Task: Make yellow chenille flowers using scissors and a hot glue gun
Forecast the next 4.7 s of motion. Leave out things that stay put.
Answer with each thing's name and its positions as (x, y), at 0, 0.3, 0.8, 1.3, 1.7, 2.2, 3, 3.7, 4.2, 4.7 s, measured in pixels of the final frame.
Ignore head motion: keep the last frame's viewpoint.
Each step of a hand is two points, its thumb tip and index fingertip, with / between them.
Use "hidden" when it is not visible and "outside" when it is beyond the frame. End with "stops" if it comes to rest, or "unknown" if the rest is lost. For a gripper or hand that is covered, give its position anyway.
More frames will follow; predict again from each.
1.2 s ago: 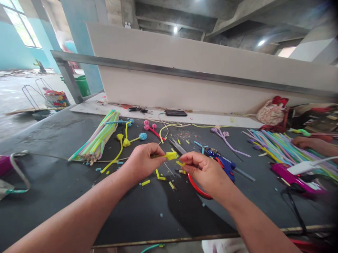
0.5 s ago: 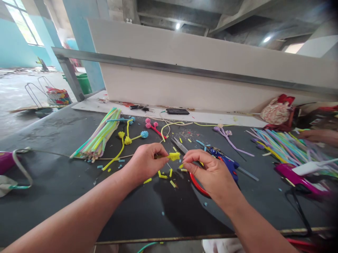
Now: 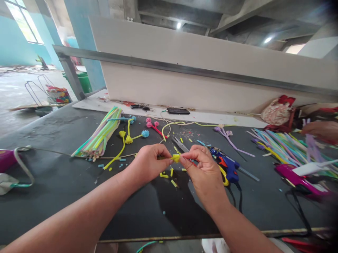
left hand: (172, 160)/(169, 163) (174, 160)/(169, 162) (173, 161)/(170, 163) (175, 160)/(171, 162) (172, 160)/(169, 163) (173, 159)/(170, 162) (176, 157)/(170, 161) (178, 163)/(178, 161) (176, 157)/(173, 164) (176, 165)/(174, 162)

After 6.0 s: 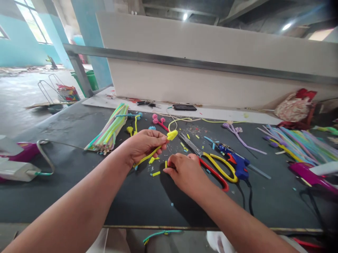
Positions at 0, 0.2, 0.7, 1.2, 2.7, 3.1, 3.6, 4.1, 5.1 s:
yellow chenille flower with stem: (171, 136) (172, 137) (175, 142) (179, 152) (179, 159) (179, 160) (179, 161) (179, 159) (200, 154)
short yellow chenille piece: (178, 166) (179, 164) (183, 159) (184, 156) hidden hidden hidden hidden hidden
left hand: (170, 140)/(166, 144) (172, 142)/(167, 146) (174, 147)/(169, 152) (175, 155)/(171, 159) (177, 160)/(174, 163) (177, 161)/(173, 163) (179, 161)/(176, 164) (179, 161)/(176, 159) (198, 158)/(192, 167)
right hand: (169, 167)/(170, 170) (171, 165)/(170, 169) (184, 161)/(182, 160) (190, 157)/(187, 159) (187, 160)/(186, 163) (184, 161)/(180, 162) (182, 162)/(180, 164) (182, 162)/(178, 159) (195, 165)/(192, 158)

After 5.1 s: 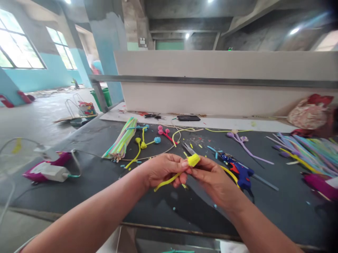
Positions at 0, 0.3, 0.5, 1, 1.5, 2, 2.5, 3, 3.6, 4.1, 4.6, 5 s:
yellow chenille flower with stem: (193, 161) (197, 162) (197, 157) (194, 154) (179, 147) (167, 139) (170, 143) (145, 123) (142, 124) (159, 131) (180, 151) (186, 157)
blue chenille flower sprig: (142, 128) (142, 128) (142, 128) (142, 128) (142, 128) (142, 126) (159, 112) (174, 126) (165, 128) (144, 129) stops
yellow chenille stem with yellow and blue buds: (144, 145) (144, 145) (144, 145) (144, 145) (144, 145) (144, 145) (148, 146) (163, 146) (161, 144) (142, 150) stops
left hand: (191, 164)/(187, 172) (195, 167)/(191, 173) (197, 168)/(190, 169) (196, 169)/(189, 170) (180, 155)/(176, 158) (160, 151)/(165, 153) (163, 154)/(166, 153) (156, 131)/(155, 135) (156, 131)/(155, 133) (163, 136)/(168, 143) (182, 158)/(179, 170) (181, 163)/(178, 174)
right hand: (189, 170)/(187, 165) (193, 169)/(188, 167) (193, 164)/(192, 164) (191, 160)/(191, 164) (187, 164)/(183, 156) (139, 123)/(139, 121) (157, 108)/(153, 110) (172, 122)/(171, 123) (164, 123)/(161, 122) (160, 117)/(159, 118) (187, 149)/(183, 146) (191, 157)/(186, 152)

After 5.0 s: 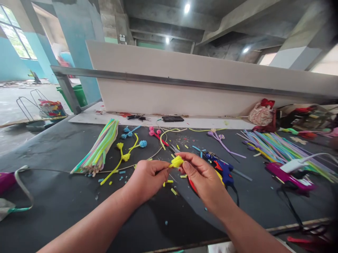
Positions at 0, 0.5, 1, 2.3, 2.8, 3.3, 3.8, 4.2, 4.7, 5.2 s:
yellow chenille flower with stem: (176, 162) (178, 165) (178, 165) (181, 171) (179, 173) (173, 165) (161, 154) (161, 153) (165, 157) (172, 170)
short yellow chenille piece: (170, 181) (170, 181) (170, 181) (170, 181) (170, 181) (170, 181) (170, 181) (173, 176) (176, 169) (177, 173)
left hand: (171, 170)/(169, 182) (169, 171)/(174, 173) (170, 173)/(173, 178) (179, 173)/(175, 181) (178, 179)/(173, 183) (173, 170)/(168, 174) (162, 161)/(158, 163) (163, 160)/(156, 162) (166, 165)/(160, 166) (170, 176)/(165, 177)
right hand: (183, 163)/(176, 157) (180, 166)/(178, 161) (177, 168)/(177, 161) (183, 172)/(181, 170) (180, 176)/(178, 169) (188, 163)/(184, 155) (181, 171)/(176, 166) (170, 181)/(165, 181) (177, 170)/(175, 169) (184, 172)/(182, 175)

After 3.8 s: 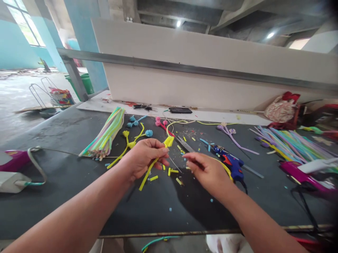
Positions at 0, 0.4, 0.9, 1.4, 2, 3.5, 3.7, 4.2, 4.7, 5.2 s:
yellow chenille flower with stem: (168, 143) (168, 142) (173, 146) (179, 159) (180, 165) (182, 165) (183, 165) (182, 164) (183, 166) (183, 162)
short yellow chenille piece: (174, 171) (178, 166) (184, 159) (185, 163) hidden hidden hidden hidden hidden hidden
left hand: (170, 150)/(165, 151) (170, 149)/(163, 151) (174, 154)/(167, 155) (177, 165)/(171, 166) (174, 170)/(174, 173) (180, 171)/(178, 158) (179, 168)/(183, 167) (178, 167)/(180, 163) (185, 164)/(182, 174) (181, 162)/(178, 173)
right hand: (188, 161)/(183, 157) (175, 171)/(171, 170) (185, 160)/(183, 159) (192, 163)/(190, 166) (190, 167)/(190, 172) (186, 165)/(187, 163) (185, 165)/(187, 164) (185, 166)/(187, 164) (189, 167)/(189, 168) (187, 165)/(184, 158)

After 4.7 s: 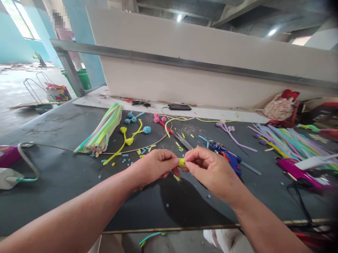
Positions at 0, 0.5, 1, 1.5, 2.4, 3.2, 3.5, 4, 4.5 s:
yellow chenille flower with stem: (181, 162) (180, 159) (184, 162) (183, 159) (175, 141) (174, 141) (183, 153) (187, 162) (185, 159)
left hand: (183, 160)/(180, 170) (179, 159)/(176, 169) (180, 161)/(180, 171) (178, 164)/(181, 163) (175, 147)/(174, 157) (172, 147)/(168, 155) (180, 159)/(177, 167) (187, 175)/(181, 176) (187, 166)/(185, 172)
right hand: (187, 164)/(187, 165) (184, 162)/(182, 155) (183, 164)/(183, 166) (180, 163)/(182, 157) (191, 157)/(188, 151) (191, 155)/(188, 151) (190, 155)/(184, 146) (190, 155)/(188, 158) (190, 154)/(182, 153)

